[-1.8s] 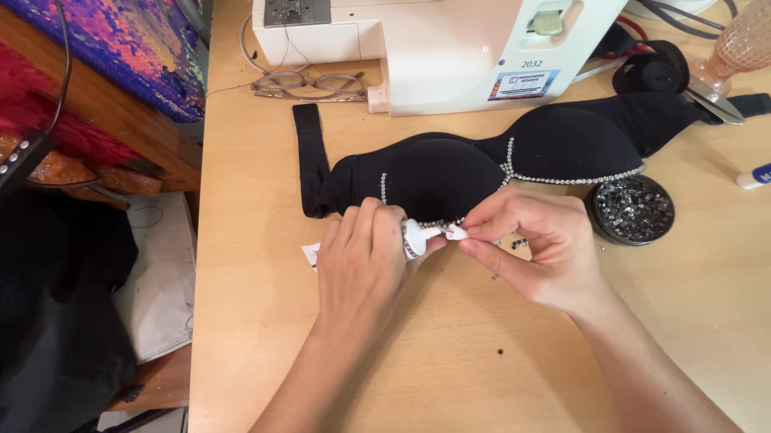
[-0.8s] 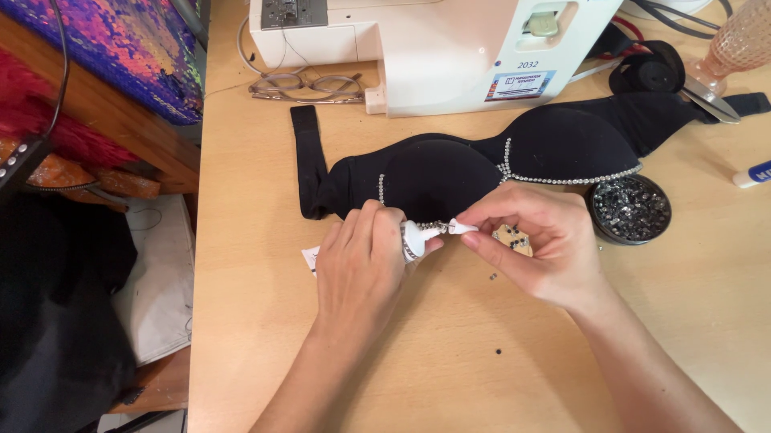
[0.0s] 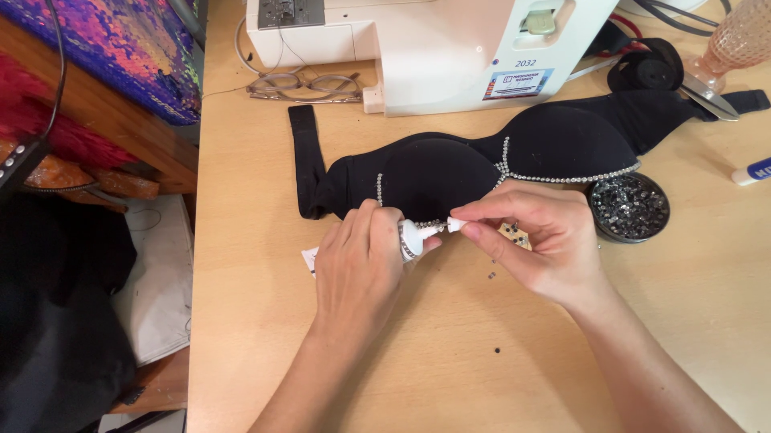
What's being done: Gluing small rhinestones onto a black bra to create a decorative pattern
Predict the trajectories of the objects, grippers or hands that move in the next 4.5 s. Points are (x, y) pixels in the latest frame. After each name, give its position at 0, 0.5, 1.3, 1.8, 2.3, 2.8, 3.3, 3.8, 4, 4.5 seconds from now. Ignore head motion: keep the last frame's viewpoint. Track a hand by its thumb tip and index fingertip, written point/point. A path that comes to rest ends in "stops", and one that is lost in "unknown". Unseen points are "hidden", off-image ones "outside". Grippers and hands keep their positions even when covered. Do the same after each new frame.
white glue tube: (375, 248) (373, 248) (379, 257) (396, 277) stops
small white glue cap with pin: (455, 225) (457, 224) (475, 214) (490, 196) (501, 223) (513, 229) (514, 236) (512, 237) (516, 236) (458, 203)
left hand: (441, 232)/(389, 226) (438, 233)/(389, 229) (441, 243)/(405, 223) (453, 272)/(425, 253) (461, 282)/(433, 257) (399, 228)/(398, 235) (406, 229)/(383, 254) (397, 231)/(392, 228) (397, 229)/(397, 226) (421, 243)/(418, 207)
right hand: (461, 225)/(456, 214) (466, 223)/(458, 213) (488, 195)/(493, 233) (496, 198)/(491, 188) (492, 208)/(510, 227) (527, 223)/(508, 229) (524, 228)/(516, 240) (511, 228)/(511, 237) (504, 222)/(527, 240) (461, 195)/(461, 196)

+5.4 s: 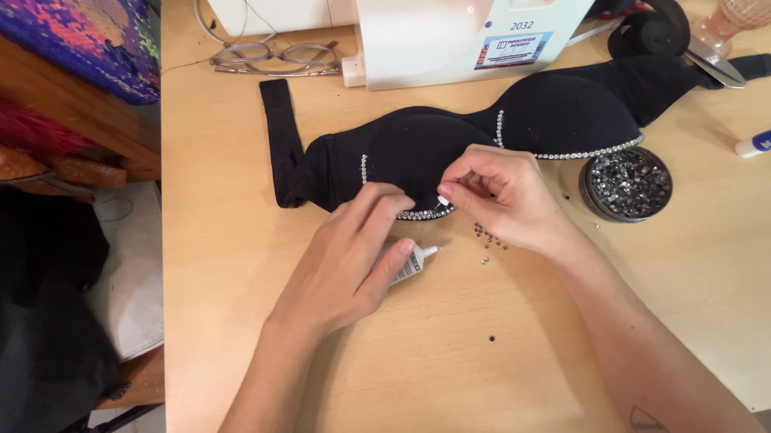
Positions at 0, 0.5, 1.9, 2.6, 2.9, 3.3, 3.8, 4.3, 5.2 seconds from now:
left hand: (411, 240)/(414, 210) (410, 234)/(420, 197) (398, 236)/(427, 212) (405, 240)/(433, 216) (415, 244)/(433, 212) (417, 244)/(433, 211) (413, 244)/(428, 220) (393, 254)/(412, 238) (406, 255)/(421, 233)
right hand: (440, 188)/(447, 195) (434, 188)/(451, 195) (427, 188)/(458, 201) (425, 190)/(465, 205) (423, 192)/(468, 203) (424, 190)/(472, 201) (423, 191)/(470, 202) (425, 186)/(472, 199) (438, 166)/(489, 191)

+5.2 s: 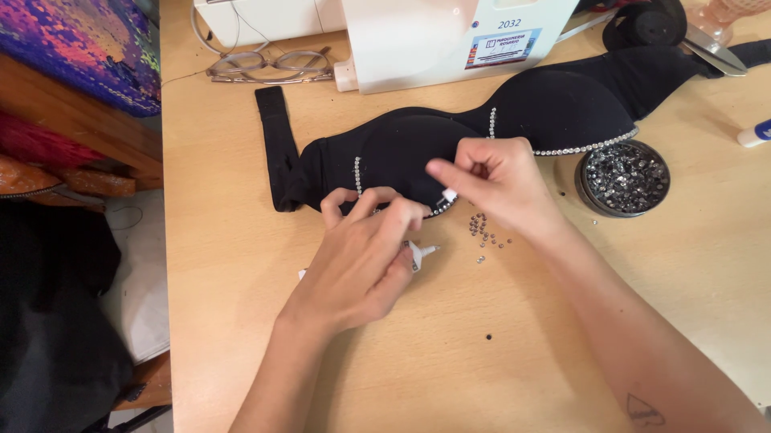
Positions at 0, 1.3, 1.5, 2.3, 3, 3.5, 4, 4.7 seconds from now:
small white glue cap with pin: (449, 195) (426, 201) (438, 195) (462, 172) (458, 214) (460, 241) (452, 242) (448, 241)
left hand: (399, 253)/(414, 232) (375, 242)/(393, 218) (373, 244)/(393, 218) (374, 246)/(399, 217) (358, 205)/(358, 187) (393, 211)/(377, 175) (401, 204)/(376, 159) (404, 207)/(378, 157)
right hand: (432, 164)/(483, 187) (427, 176)/(439, 186) (450, 169)/(448, 185) (483, 140)/(462, 157) (456, 205)/(463, 208) (463, 252)/(456, 238) (458, 248)/(461, 250) (453, 247)/(463, 254)

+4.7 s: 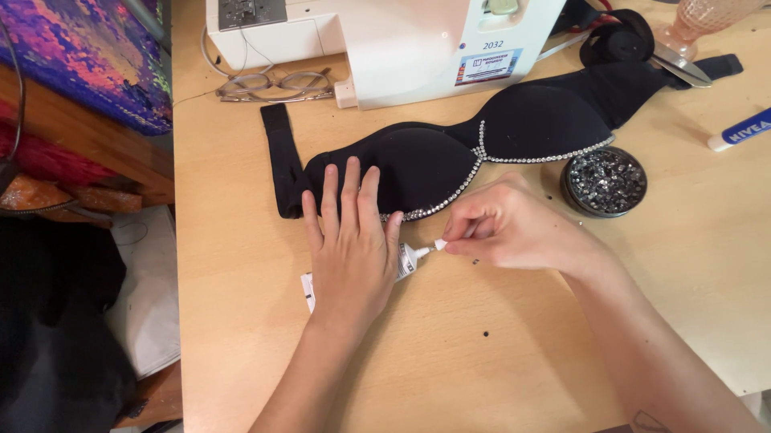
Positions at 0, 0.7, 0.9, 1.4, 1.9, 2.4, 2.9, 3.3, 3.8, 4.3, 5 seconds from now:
small white glue cap with pin: (441, 244) (438, 247) (438, 247) (439, 246) (438, 244) (443, 241) (439, 246) (442, 246) (442, 244) (446, 241) (454, 231)
right hand: (446, 250)/(455, 256) (444, 253)/(451, 259) (446, 253)/(451, 258) (447, 250)/(452, 256) (447, 245)/(450, 251) (452, 244)/(455, 249) (448, 249)/(449, 253) (451, 249)/(452, 252) (450, 247)/(453, 250) (455, 244)/(456, 249) (460, 235)/(458, 236)

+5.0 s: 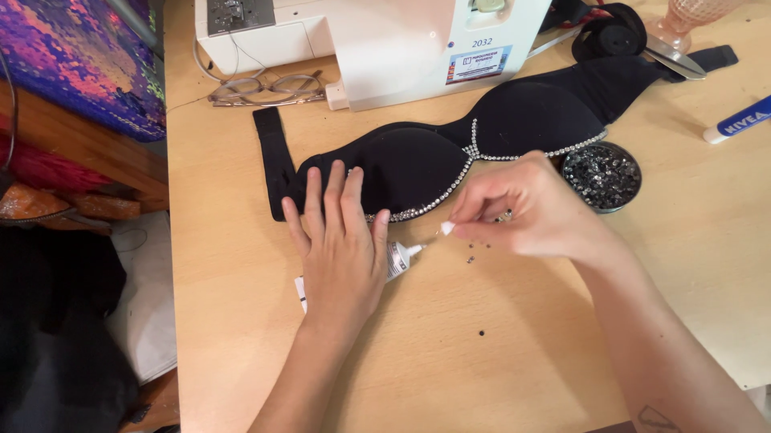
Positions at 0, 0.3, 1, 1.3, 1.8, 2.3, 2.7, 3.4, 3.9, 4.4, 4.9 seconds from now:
small white glue cap with pin: (447, 227) (474, 208) (491, 203) (492, 204) (490, 203) (481, 196) (450, 213) (436, 220) (435, 222) (431, 225) (430, 226)
left hand: (385, 213)/(359, 171) (374, 209)/(368, 192) (370, 222)/(384, 211) (336, 237)/(369, 189) (332, 244)/(368, 187) (357, 232)/(385, 190) (431, 241)/(409, 198) (424, 237)/(395, 197) (417, 236)/(391, 200) stops
right hand: (453, 231)/(451, 232) (483, 215)/(475, 212) (504, 203)/(496, 202) (502, 205)/(493, 204) (500, 205)/(492, 205) (487, 199)/(481, 191) (458, 214)/(456, 209) (445, 220)/(441, 213) (444, 225)/(438, 216) (441, 221)/(440, 221) (434, 216)/(439, 227)

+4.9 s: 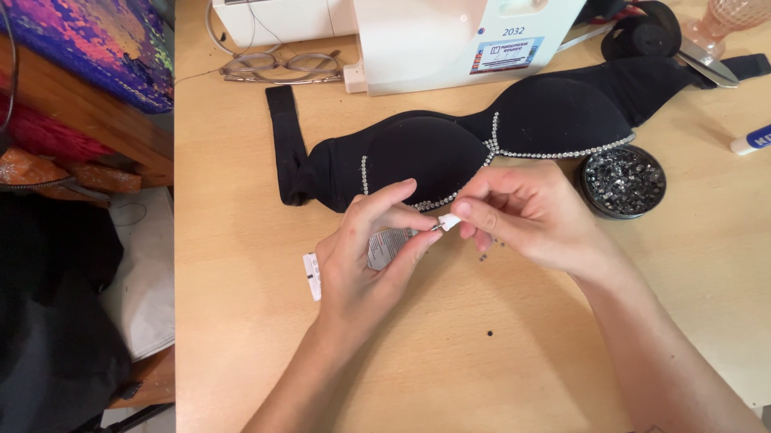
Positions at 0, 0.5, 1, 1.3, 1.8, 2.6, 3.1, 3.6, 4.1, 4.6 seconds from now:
small white glue cap with pin: (449, 221) (447, 219) (448, 215) (454, 205) (450, 229) (450, 225) (451, 225) (452, 225) (454, 221) (445, 202)
left hand: (438, 229)/(409, 189) (438, 231)/(406, 188) (434, 228)/(402, 185) (426, 224)/(395, 179) (409, 209)/(371, 169) (414, 211)/(376, 168) (416, 213)/(380, 167) (418, 211)/(381, 166) (417, 213)/(380, 166) (424, 222)/(390, 167)
right hand: (454, 211)/(458, 223) (451, 201)/(459, 226) (457, 201)/(457, 214) (464, 203)/(458, 201) (457, 233)/(452, 232) (455, 226)/(451, 227) (455, 227)/(453, 226) (457, 228)/(453, 226) (460, 222)/(453, 222) (455, 202)/(443, 196)

